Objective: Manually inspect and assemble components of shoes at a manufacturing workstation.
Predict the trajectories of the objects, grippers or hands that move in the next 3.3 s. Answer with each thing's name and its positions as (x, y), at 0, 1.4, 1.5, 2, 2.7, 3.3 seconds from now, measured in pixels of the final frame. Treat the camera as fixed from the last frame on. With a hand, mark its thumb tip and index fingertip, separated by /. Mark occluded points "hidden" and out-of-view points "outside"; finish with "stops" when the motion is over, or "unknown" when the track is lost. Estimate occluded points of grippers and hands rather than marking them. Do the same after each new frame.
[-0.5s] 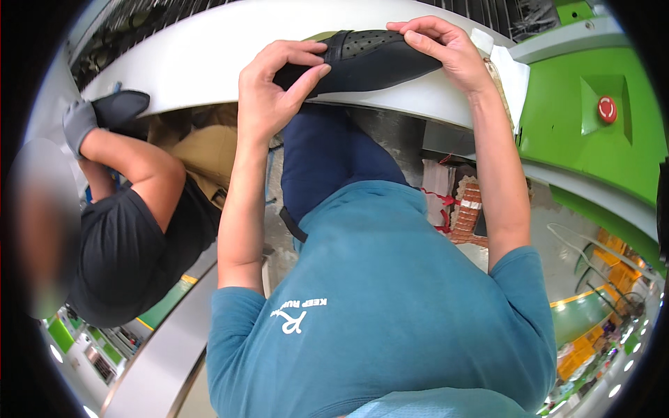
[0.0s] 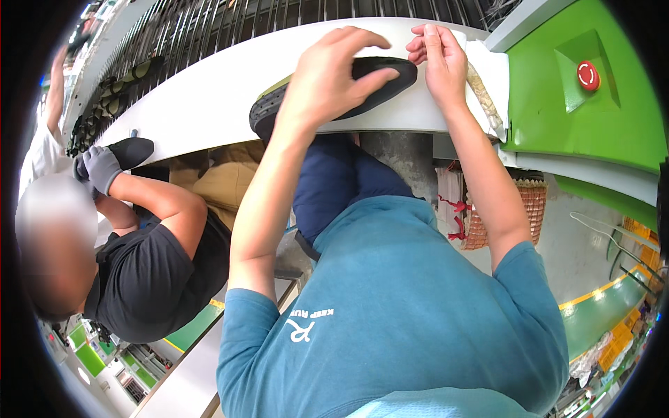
black and olive shoe: (334, 92) (314, 95) (315, 94) (322, 82) (321, 81) (332, 77)
left hand: (387, 75)/(379, 45) (300, 113)/(283, 99) (301, 112)/(285, 102) (319, 101)/(299, 94) (325, 82)/(302, 65) (330, 89)/(309, 61)
right hand: (429, 29)/(412, 32) (331, 94)/(351, 75) (330, 93)/(352, 75) (327, 91)/(354, 54) (342, 75)/(361, 36) (368, 86)/(367, 46)

